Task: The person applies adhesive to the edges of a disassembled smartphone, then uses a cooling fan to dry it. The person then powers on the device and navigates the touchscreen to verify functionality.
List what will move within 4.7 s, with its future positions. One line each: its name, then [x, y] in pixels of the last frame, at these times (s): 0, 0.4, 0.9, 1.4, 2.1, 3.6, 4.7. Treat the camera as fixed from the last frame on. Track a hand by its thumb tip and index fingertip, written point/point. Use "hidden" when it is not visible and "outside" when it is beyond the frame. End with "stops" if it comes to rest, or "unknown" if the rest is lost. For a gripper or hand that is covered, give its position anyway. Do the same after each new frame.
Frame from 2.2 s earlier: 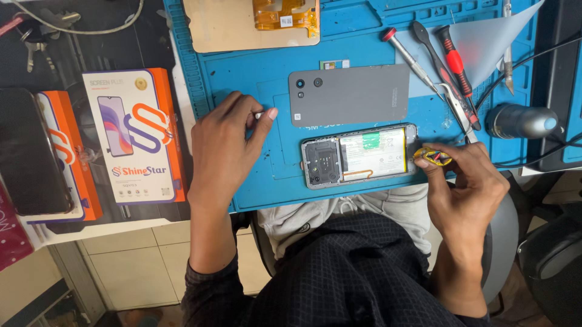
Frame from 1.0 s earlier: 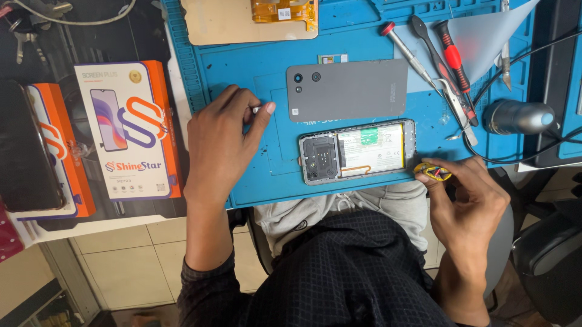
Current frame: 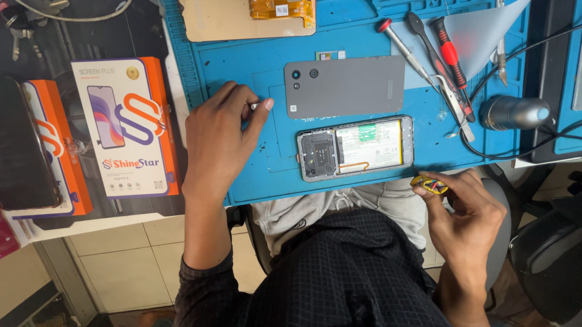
yellow adhesive tube: [429, 184] [426, 186] [409, 193] [338, 177] [313, 157] [316, 177] [317, 195]
right hand: [417, 185]/[428, 170] [412, 188]/[425, 172] [395, 199]/[400, 180] [337, 178]/[331, 159] [313, 161]/[306, 143] [327, 179]/[309, 162] [331, 199]/[311, 179]

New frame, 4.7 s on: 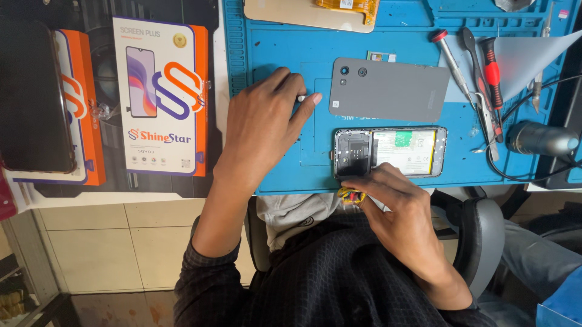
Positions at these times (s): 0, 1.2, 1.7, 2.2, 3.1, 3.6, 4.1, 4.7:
yellow adhesive tube: [351, 194] [366, 198] [376, 197] [381, 198] [387, 199] [392, 198] [397, 198] [404, 198]
right hand: [362, 200]/[348, 178] [376, 203]/[364, 183] [381, 204]/[372, 183] [388, 203]/[380, 183] [392, 206]/[384, 184] [391, 204]/[388, 182] [394, 204]/[394, 183] [397, 204]/[399, 185]

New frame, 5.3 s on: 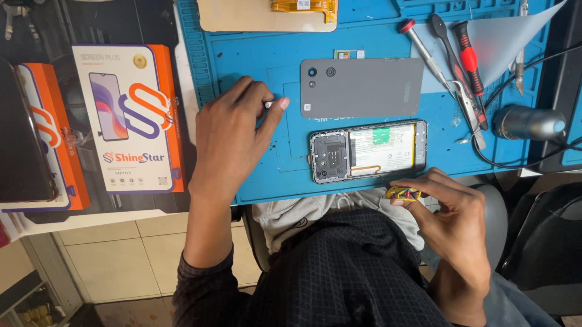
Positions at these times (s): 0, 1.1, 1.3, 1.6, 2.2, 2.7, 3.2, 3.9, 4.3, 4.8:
yellow adhesive tube: [403, 193] [421, 192] [422, 192] [426, 192] [433, 190] [464, 201] [518, 196] [567, 237] [578, 239] [581, 240]
small white tube cap: [269, 104] [268, 105] [268, 105] [268, 105] [267, 105] [266, 103] [343, 153] [505, 252] [513, 253] [519, 256]
left hand: [285, 101]/[265, 109] [284, 104]/[266, 110] [285, 103]/[266, 109] [284, 103]/[266, 110] [284, 101]/[264, 110] [283, 101]/[263, 109] [357, 160]/[353, 145] [512, 252]/[528, 244] [516, 251]/[533, 243] [517, 254]/[541, 249]
right hand: [393, 200]/[396, 178] [409, 198]/[413, 178] [410, 198]/[415, 178] [416, 198]/[420, 177] [422, 196]/[427, 176] [449, 207]/[459, 186] [505, 211]/[507, 174] [570, 268]/[536, 216] [578, 270]/[543, 215] [578, 270]/[545, 216]

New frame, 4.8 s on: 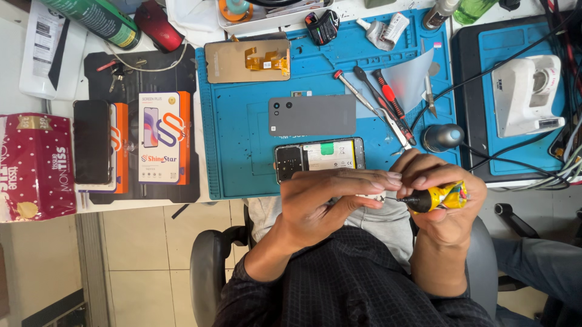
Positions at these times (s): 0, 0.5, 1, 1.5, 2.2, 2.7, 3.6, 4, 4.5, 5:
yellow adhesive tube: [440, 197] [429, 195] [430, 197] [437, 202] [417, 195] [412, 183] [355, 176] [404, 96] [390, 84] [390, 84]
small white tube cap: [374, 196] [361, 192] [357, 188] [365, 190] [373, 184] hidden hidden [374, 98] [369, 96] [364, 94]
left hand: [378, 198]/[380, 186] [359, 187]/[363, 183] [355, 181]/[364, 174] [364, 187]/[370, 178] [368, 182]/[379, 173] [372, 192]/[382, 180] [337, 190]/[336, 181] [295, 151]/[290, 95] [283, 145]/[278, 88] [289, 197]/[283, 139]
right hand: [438, 218]/[420, 185] [416, 208]/[406, 178] [402, 196]/[412, 174] [412, 203]/[419, 179] [398, 195]/[400, 167] [393, 195]/[392, 173] [352, 184]/[355, 163] [392, 105]/[404, 87] [350, 132]/[360, 90] [360, 182]/[351, 121]

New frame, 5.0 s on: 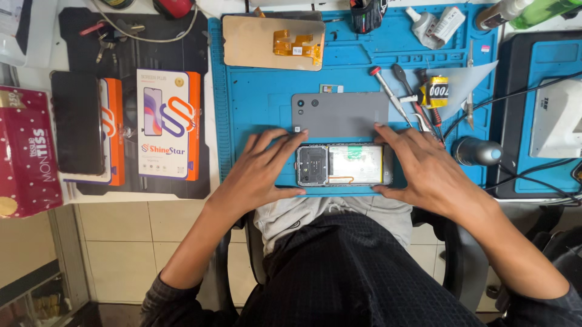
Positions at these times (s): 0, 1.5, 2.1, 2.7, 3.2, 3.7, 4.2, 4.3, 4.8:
opened smartphone with exposed battery: [344, 165] [370, 212] [358, 203] [370, 217] [374, 233] [369, 213] [366, 192] [367, 190] [352, 168]
left hand: [302, 199]/[301, 136] [313, 143]/[402, 103] [298, 129]/[389, 89] [313, 145]/[418, 111] [325, 159]/[434, 141] [317, 142]/[422, 110] [307, 118]/[408, 81] [306, 115]/[409, 78] [286, 103]/[364, 47]
right hand: [380, 191]/[382, 125] [421, 251]/[417, 146] [417, 307]/[396, 213] [442, 291]/[411, 190] [470, 273]/[451, 169] [443, 292]/[419, 181] [428, 315]/[396, 215] [425, 318]/[395, 218] [397, 291]/[391, 222]

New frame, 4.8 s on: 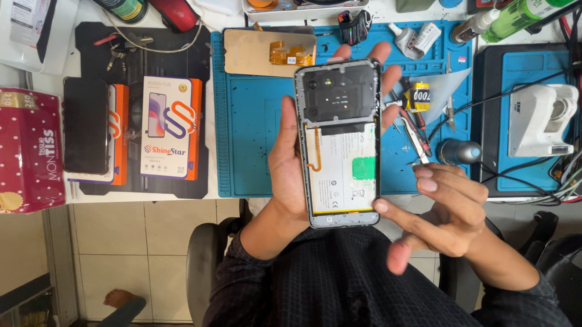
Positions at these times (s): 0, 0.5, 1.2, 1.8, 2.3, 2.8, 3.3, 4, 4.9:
opened smartphone with exposed battery: [340, 145] [329, 146] [337, 164] [328, 162] [328, 173] [345, 185] [351, 178] [352, 169] [352, 156]
left hand: [281, 90]/[350, 42] [245, 111]/[335, 57] [260, 121]/[394, 115] [236, 148]/[372, 99] [237, 157]/[368, 102] [287, 148]/[395, 122] [303, 167]/[378, 102] [307, 166]/[372, 88] [304, 155]/[355, 68]
right hand: [386, 272]/[380, 207] [391, 189]/[391, 200] [425, 155]/[417, 168] [386, 186]/[394, 182] [389, 193]/[400, 192] [412, 170]/[412, 170] [385, 177]/[391, 170] [375, 189]/[374, 188] [370, 203]/[368, 207]

